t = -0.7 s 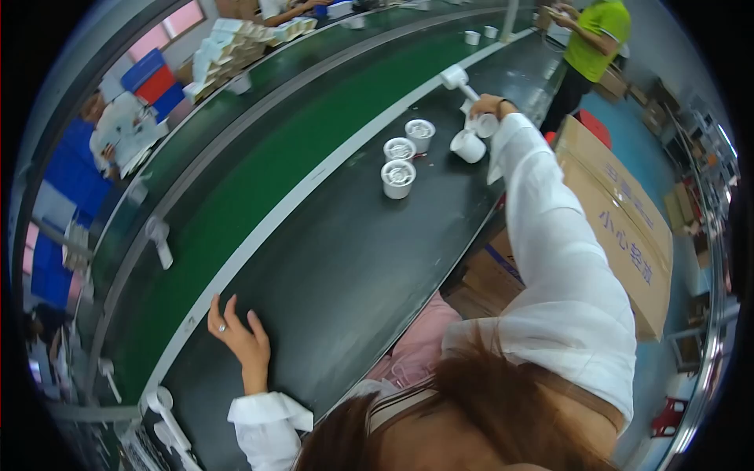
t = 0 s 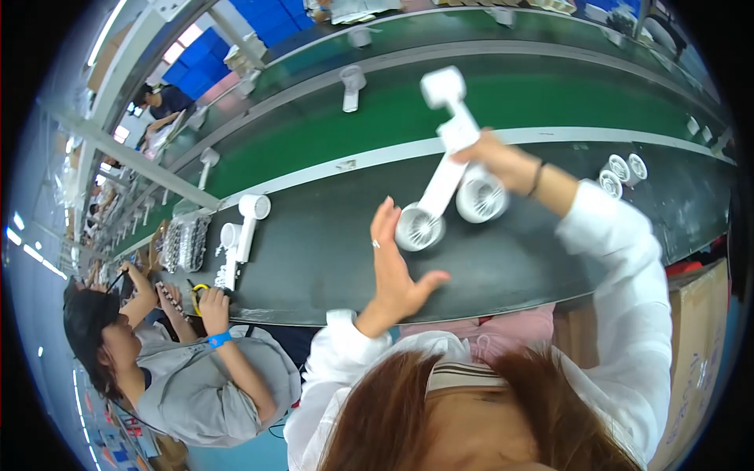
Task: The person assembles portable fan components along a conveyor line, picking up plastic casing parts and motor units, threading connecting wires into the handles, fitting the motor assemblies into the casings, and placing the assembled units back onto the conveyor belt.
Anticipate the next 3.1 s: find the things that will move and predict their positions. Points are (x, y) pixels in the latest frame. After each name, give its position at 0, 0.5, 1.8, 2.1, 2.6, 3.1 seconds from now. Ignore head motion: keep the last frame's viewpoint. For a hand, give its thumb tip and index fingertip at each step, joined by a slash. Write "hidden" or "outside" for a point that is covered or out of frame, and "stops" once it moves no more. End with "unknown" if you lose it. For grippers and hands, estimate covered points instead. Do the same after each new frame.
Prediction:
white fan casing with handle: (450, 104) (345, 150) (504, 243) (515, 246) stops
white fan casing with handle: (430, 208) (306, 249) hidden hidden (372, 249) (372, 249)
white fan casing with handle: (477, 186) (355, 250) stops
round white motor unit with wires: (609, 185) (609, 185) (563, 243) (562, 246) (589, 271) (582, 277)
left hand: (448, 264)/(402, 210) (317, 260)/(305, 242) (484, 240)/(484, 223) (535, 255)/(550, 237) (567, 267)/(566, 262) (549, 270)/(549, 288)
right hand: (457, 153)/(451, 144) (349, 178)/(366, 204) (560, 257)/(563, 249) (558, 271)/(569, 259) (584, 288)/(602, 247) (577, 295)/(595, 264)

